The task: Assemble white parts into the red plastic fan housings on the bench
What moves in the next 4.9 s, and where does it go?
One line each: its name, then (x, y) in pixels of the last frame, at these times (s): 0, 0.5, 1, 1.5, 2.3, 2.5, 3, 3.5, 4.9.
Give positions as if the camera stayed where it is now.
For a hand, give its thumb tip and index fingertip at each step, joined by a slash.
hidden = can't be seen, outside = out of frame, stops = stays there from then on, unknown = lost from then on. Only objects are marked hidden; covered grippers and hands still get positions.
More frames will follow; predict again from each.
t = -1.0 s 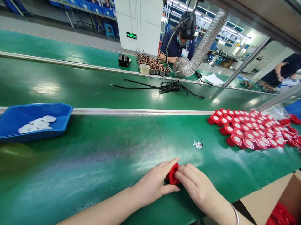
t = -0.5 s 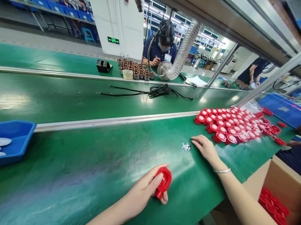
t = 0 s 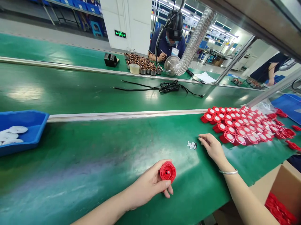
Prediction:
red plastic fan housing: (167, 172) (167, 172) (165, 173) (165, 171) (166, 172) (165, 172) (159, 154) (144, 143) (154, 156)
left hand: (176, 181)/(174, 164) (175, 189)/(174, 164) (174, 188)/(173, 171) (173, 187)/(171, 171) (171, 188)/(171, 171) (171, 186)/(172, 169) (155, 161)/(166, 155) (146, 146)/(147, 135) (157, 163)/(160, 150)
right hand: (200, 138)/(198, 138) (198, 140)/(198, 142) (172, 172)/(169, 173) (176, 179)/(166, 171) (178, 182)/(168, 172) (179, 177)/(170, 168) (171, 175)/(164, 163) (163, 164)/(158, 155) (160, 157)/(155, 155)

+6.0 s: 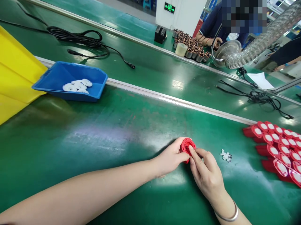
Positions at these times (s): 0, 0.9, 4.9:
right hand: (193, 160)/(192, 147) (190, 163)/(190, 150) (150, 209)/(142, 206)

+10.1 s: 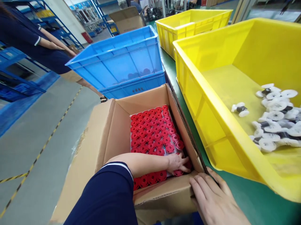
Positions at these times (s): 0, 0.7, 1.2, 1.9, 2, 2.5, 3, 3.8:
left hand: (175, 176)/(190, 173) (180, 180)/(183, 166) outside/(169, 212) unknown
right hand: (204, 193)/(190, 181) (202, 192)/(192, 188) outside/(203, 212) unknown

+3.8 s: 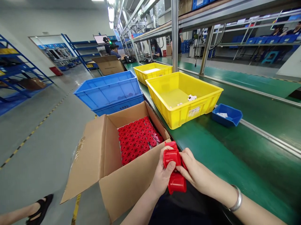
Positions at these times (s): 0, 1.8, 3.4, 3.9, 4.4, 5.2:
bunch of red plastic housings: (174, 167) (254, 142) (249, 144) hidden hidden hidden
single red plastic housing: hidden hidden (206, 159) (132, 133) hidden hidden
left hand: (172, 160)/(172, 151) (251, 159)/(253, 142) (200, 137)/(215, 144) (130, 122)/(132, 121) (115, 83)/(118, 85) (137, 171)/(151, 157)
right hand: (178, 166)/(176, 163) (273, 140)/(274, 139) (204, 160)/(202, 148) unknown

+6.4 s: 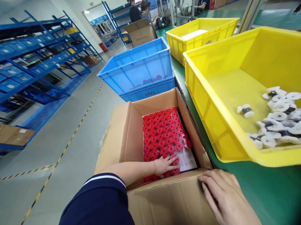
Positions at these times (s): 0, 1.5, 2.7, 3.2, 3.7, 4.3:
bunch of red plastic housings: (170, 166) (171, 168) (174, 166) (172, 164) (167, 161) outside
left hand: (162, 178)/(179, 167) (165, 175)/(181, 171) (178, 172)/(180, 167) (182, 169)/(183, 165) (169, 143)/(175, 147) (237, 222)/outside
right hand: (206, 185)/(201, 182) (207, 182)/(202, 183) (205, 184)/(203, 189) (207, 186)/(205, 191) (209, 188)/(208, 196) unknown

